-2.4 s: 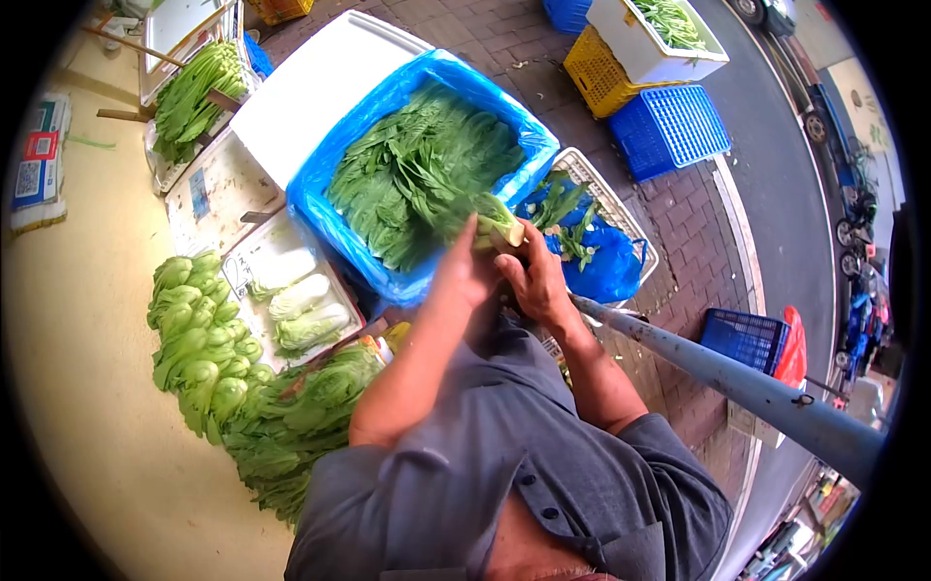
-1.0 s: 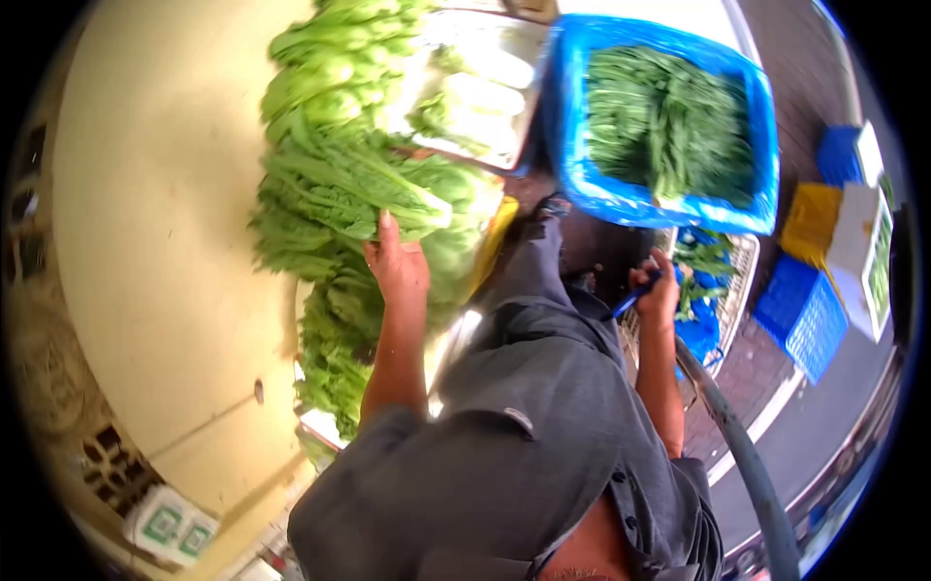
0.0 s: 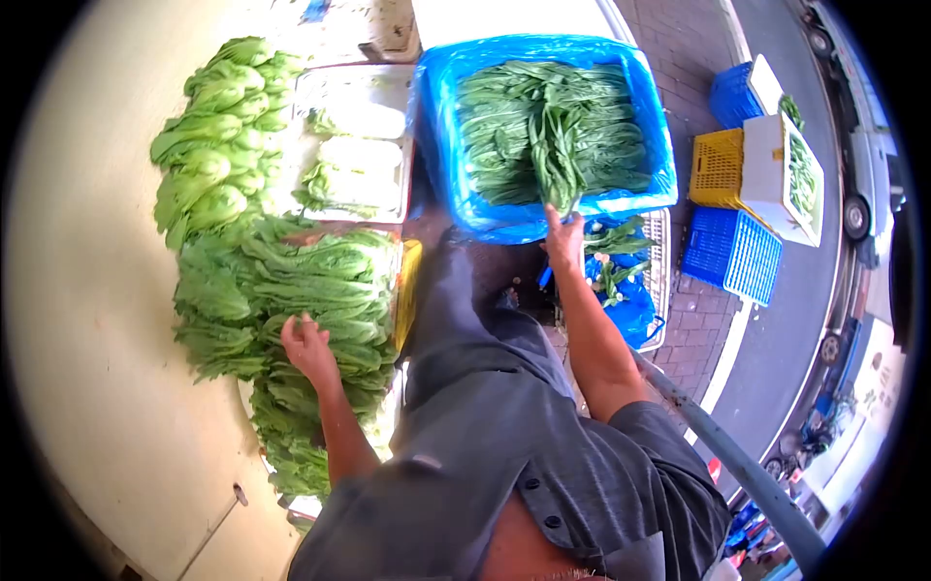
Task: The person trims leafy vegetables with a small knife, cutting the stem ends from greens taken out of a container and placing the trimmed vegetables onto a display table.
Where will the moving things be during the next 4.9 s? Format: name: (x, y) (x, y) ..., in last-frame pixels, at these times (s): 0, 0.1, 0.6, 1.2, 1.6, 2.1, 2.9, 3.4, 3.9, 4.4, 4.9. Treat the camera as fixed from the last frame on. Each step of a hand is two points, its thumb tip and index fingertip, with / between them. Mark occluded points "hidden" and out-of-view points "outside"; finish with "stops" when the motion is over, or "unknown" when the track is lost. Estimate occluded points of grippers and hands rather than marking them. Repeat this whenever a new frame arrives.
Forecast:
small blue-handled knife: (547, 273) (543, 263) (577, 308) (605, 304) (620, 302) (639, 299) (646, 301) (570, 305) (553, 306) (534, 252) (484, 200)
long-leaf lettuce head: (554, 157) (555, 159) (539, 186) (562, 202) (569, 210) (627, 197) (586, 184) (295, 291) (311, 299) (308, 277) hidden
left hand: (308, 312)/(296, 314) (350, 288)/(341, 280) (568, 197)/(576, 197) (588, 198)/(609, 217) (593, 202)/(605, 219) (649, 206)/(655, 212) (603, 245)/(604, 225) (366, 322)/(354, 311) (327, 314)/(310, 321) (403, 248)/(393, 233) (501, 120)/(480, 108)
right hand: (550, 207)/(570, 214) (553, 206)/(568, 208) (595, 251)/(601, 232) (607, 271)/(648, 247) (618, 276)/(644, 255) (698, 301)/(697, 289) (693, 287)/(688, 286) (604, 265)/(593, 266) (563, 253)/(559, 256) (539, 196)/(536, 201) (499, 162)/(492, 166)

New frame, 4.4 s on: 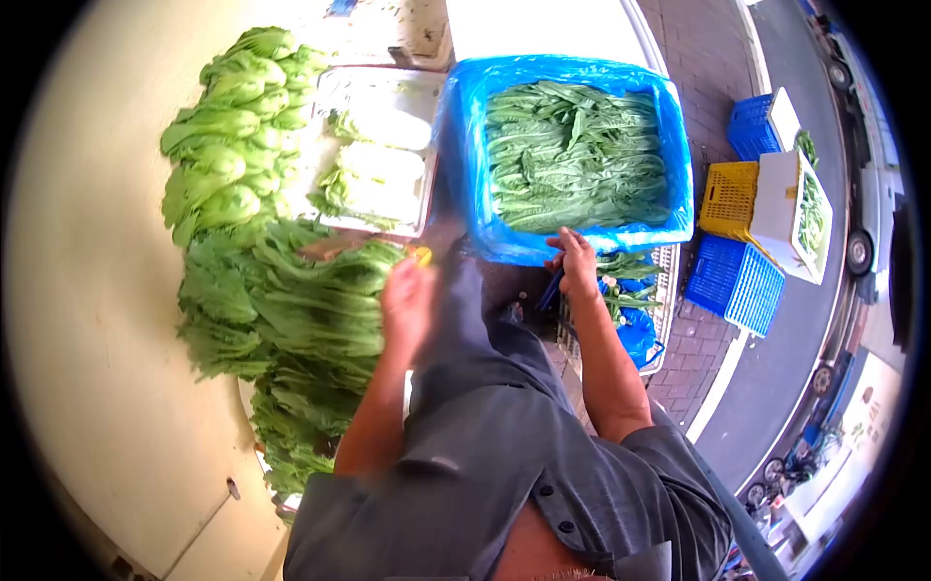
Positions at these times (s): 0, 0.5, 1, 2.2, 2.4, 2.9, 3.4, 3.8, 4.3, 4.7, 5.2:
small blue-handled knife: (553, 283) (507, 224) (481, 217) (645, 279) (650, 303) (678, 355) (651, 376) (633, 347) (590, 338) (544, 346) (557, 330)
long-leaf lettuce head: hidden (539, 146) (547, 140) (600, 209) (639, 247) (661, 281) (702, 271) (660, 237) (488, 203) (290, 378) (323, 326)
long-leaf lettuce head: hidden hidden (558, 193) hidden hidden hidden (574, 176) stops
left hand: (428, 276)/(417, 259) (529, 142)/(508, 126) (530, 148)/(504, 126) (596, 200)/(610, 211) (638, 234)/(652, 250) (667, 268)/(676, 287) (708, 300)/(699, 285) (664, 274)/(654, 254) (504, 291)/(495, 240) (313, 405)/(311, 385) (335, 367)/(342, 372)
right hand: (564, 228)/(559, 231) (524, 186)/(516, 190) (511, 185)/(505, 190) (634, 297)/(641, 274) (644, 313)/(674, 288) (673, 349)/(694, 328) (706, 368)/(707, 357) (683, 338)/(675, 332) (633, 303)/(613, 301) (547, 306)/(531, 307) (559, 292)/(557, 294)

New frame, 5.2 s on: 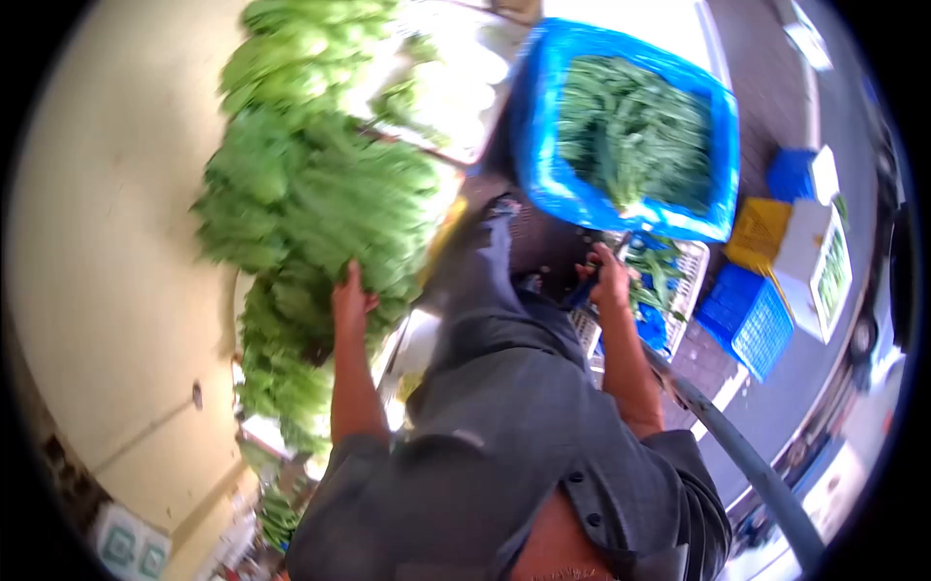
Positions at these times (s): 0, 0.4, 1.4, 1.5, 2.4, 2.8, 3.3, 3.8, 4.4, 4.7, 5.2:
small blue-handled knife: (591, 282) (611, 244) hidden hidden hidden (677, 318) (676, 305) (726, 340) (607, 292) (599, 287) (595, 281)
long-leaf lettuce head: (628, 153) (621, 161) (667, 206) (676, 210) (708, 258) (745, 235) (740, 202) (720, 173) (303, 210) (313, 283) (334, 241)
left hand: (354, 262)/(356, 276) (425, 194)/(417, 191) (692, 187)/(702, 207) (707, 197)/(720, 221) (737, 249)/(734, 269) (757, 231)/(761, 252) (727, 228)/(739, 246) (717, 219)/(732, 221) (346, 260)/(336, 232) (334, 309)/(335, 305) (355, 262)/(352, 264)
right hand: (601, 242)/(597, 246) (631, 202)/(624, 208) (686, 265)/(719, 255) (683, 266)/(721, 257) (725, 310)/(738, 304) (712, 345)/(707, 330) (710, 278)/(706, 275) (763, 342)/(760, 334) (651, 258)/(634, 256) (632, 245)/(620, 246) (620, 236)/(614, 240)

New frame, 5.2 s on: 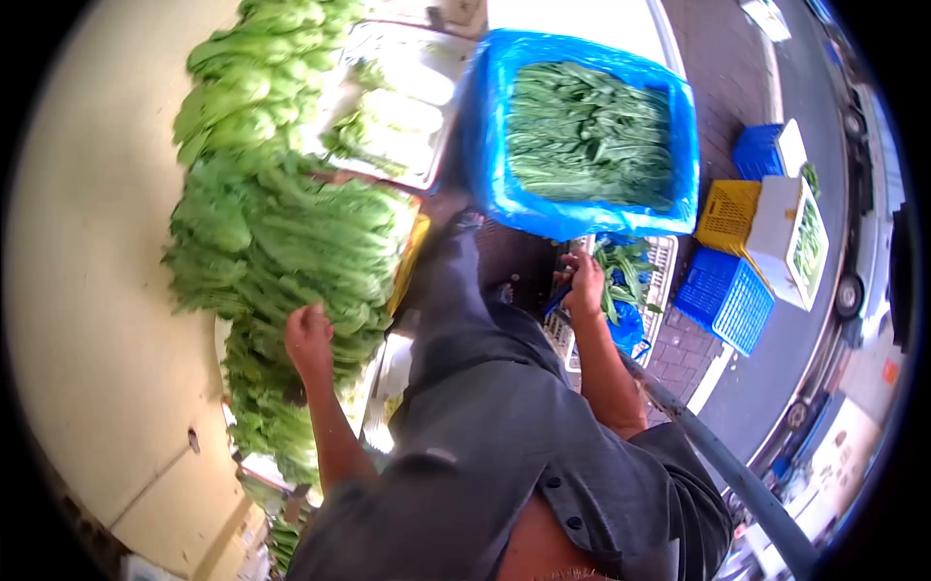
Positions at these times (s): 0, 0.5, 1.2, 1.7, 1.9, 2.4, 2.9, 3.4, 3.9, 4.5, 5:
small blue-handled knife: (560, 295) (581, 272) hidden hidden hidden (618, 167) (611, 207) (665, 232) (664, 281) (659, 332) (650, 322)
long-leaf lettuce head: hidden hidden (562, 141) (575, 146) (574, 156) (583, 136) (593, 99) (662, 184) (699, 242) (715, 261) (724, 307)
long-leaf lettuce head: hidden hidden (613, 161) (613, 167) (618, 165) (623, 153) (624, 132) stops
left hand: (320, 309)/(319, 310) (553, 173)/(541, 155) (539, 176)/(531, 145) (545, 173)/(531, 144) (544, 176)/(534, 160) (558, 160)/(560, 144) (592, 107)/(594, 117) (673, 188)/(676, 203) (713, 248)/(708, 259) (722, 269)/(705, 276) (714, 282)/(707, 288)
right hand: (581, 248)/(576, 251) (609, 229)/(601, 231) (583, 180)/(579, 187) (581, 196)/(579, 198) (584, 193)/(582, 195) (610, 158)/(609, 162) (643, 165)/(619, 168) (658, 241)/(691, 234) (698, 300)/(710, 290) (700, 345)/(691, 324) (690, 332)/(687, 328)

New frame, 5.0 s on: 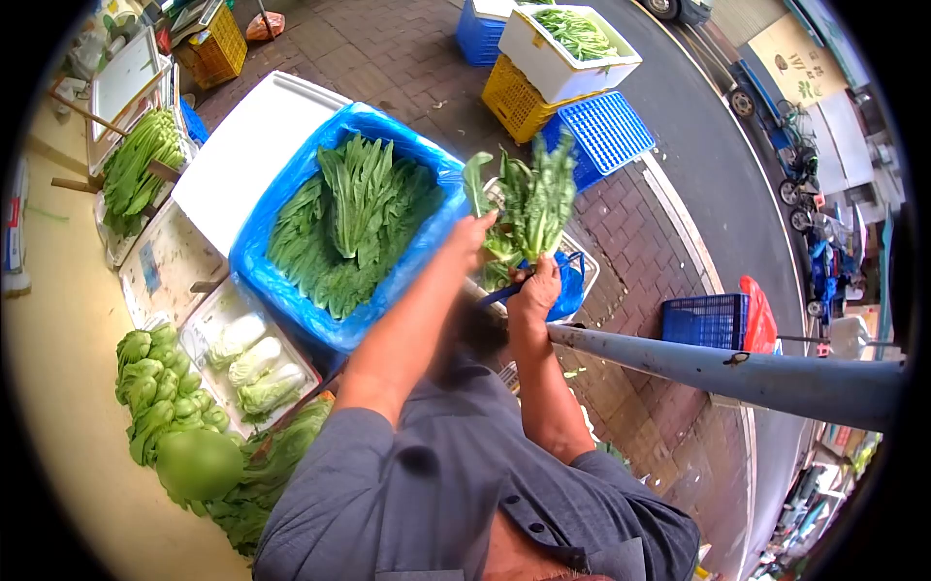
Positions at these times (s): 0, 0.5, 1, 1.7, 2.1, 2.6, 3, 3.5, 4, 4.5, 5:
small blue-handled knife: (505, 292) (466, 339) (422, 370) (418, 355) (424, 330) (468, 350) (414, 263) (440, 263) hidden hidden hidden
long-leaf lettuce head: (538, 203) (440, 216) (293, 462) (363, 540) hidden hidden hidden hidden hidden hidden hidden
long-leaf lettuce head: (358, 193) (358, 193) (358, 193) (358, 193) (358, 193) (358, 190) (363, 203) (407, 221) (471, 197) (474, 174) (440, 174)
left hand: (501, 209)/(507, 216) (439, 225)/(449, 221) (314, 473)/(299, 457) (379, 543)/(380, 569) (321, 341)/(311, 337) (360, 232)/(332, 228) (367, 215)/(381, 223) (412, 224)/(427, 228) (481, 195)/(491, 205) (495, 187)/(496, 196) (458, 214)/(431, 203)
right hand: (539, 255)/(535, 254) (465, 309)/(474, 297) (389, 347)/(384, 342) (375, 323)/(378, 324) (403, 297)/(402, 304) (456, 313)/(455, 316) (419, 266)/(421, 248) (436, 268)/(448, 235) (504, 245)/(504, 227) (525, 242)/(532, 237) (493, 243)/(489, 245)

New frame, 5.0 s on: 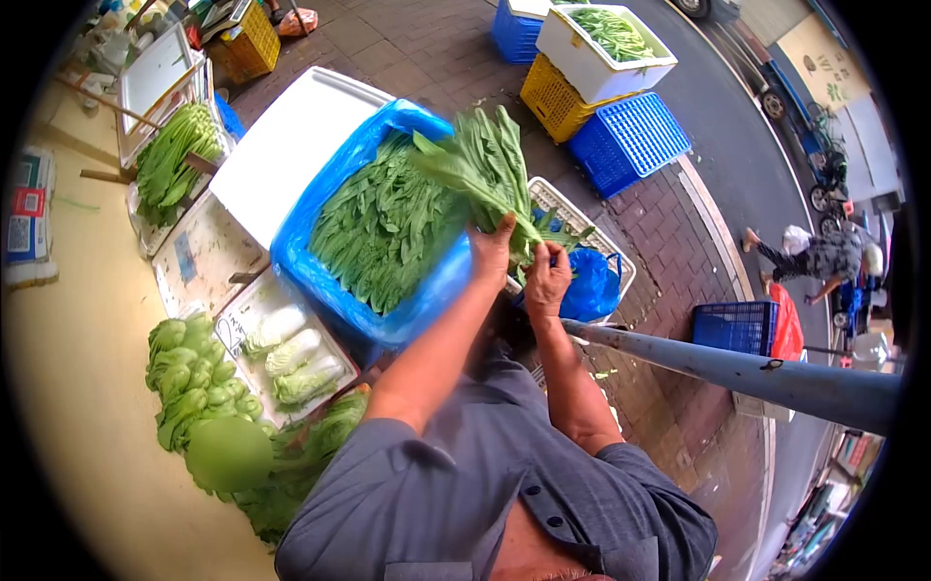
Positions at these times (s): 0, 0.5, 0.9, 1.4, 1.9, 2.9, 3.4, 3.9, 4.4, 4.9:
small blue-handled knife: hidden (507, 330) (486, 341) (482, 348) (481, 353) (443, 263) (456, 186) (441, 179) stops
long-leaf lettuce head: (492, 174) (426, 207) (299, 377) (314, 459) (313, 467) (312, 432) hidden hidden hidden hidden
left hand: (510, 216)/(481, 203) (404, 240)/(442, 228) (342, 427)/(328, 391) (333, 462)/(347, 466) (345, 469)/(366, 479) (386, 260)/(380, 262) (377, 184)/(353, 172) (370, 182)/(347, 175) (371, 182)/(352, 173) (368, 184)/(357, 178)
right hand: (542, 244)/(538, 247) (522, 282)/(518, 286) (464, 299)/(465, 303) (448, 322)/(452, 322) (446, 327)/(450, 330) (434, 219)/(436, 221) (431, 156)/(441, 156) (420, 149)/(435, 156) stops

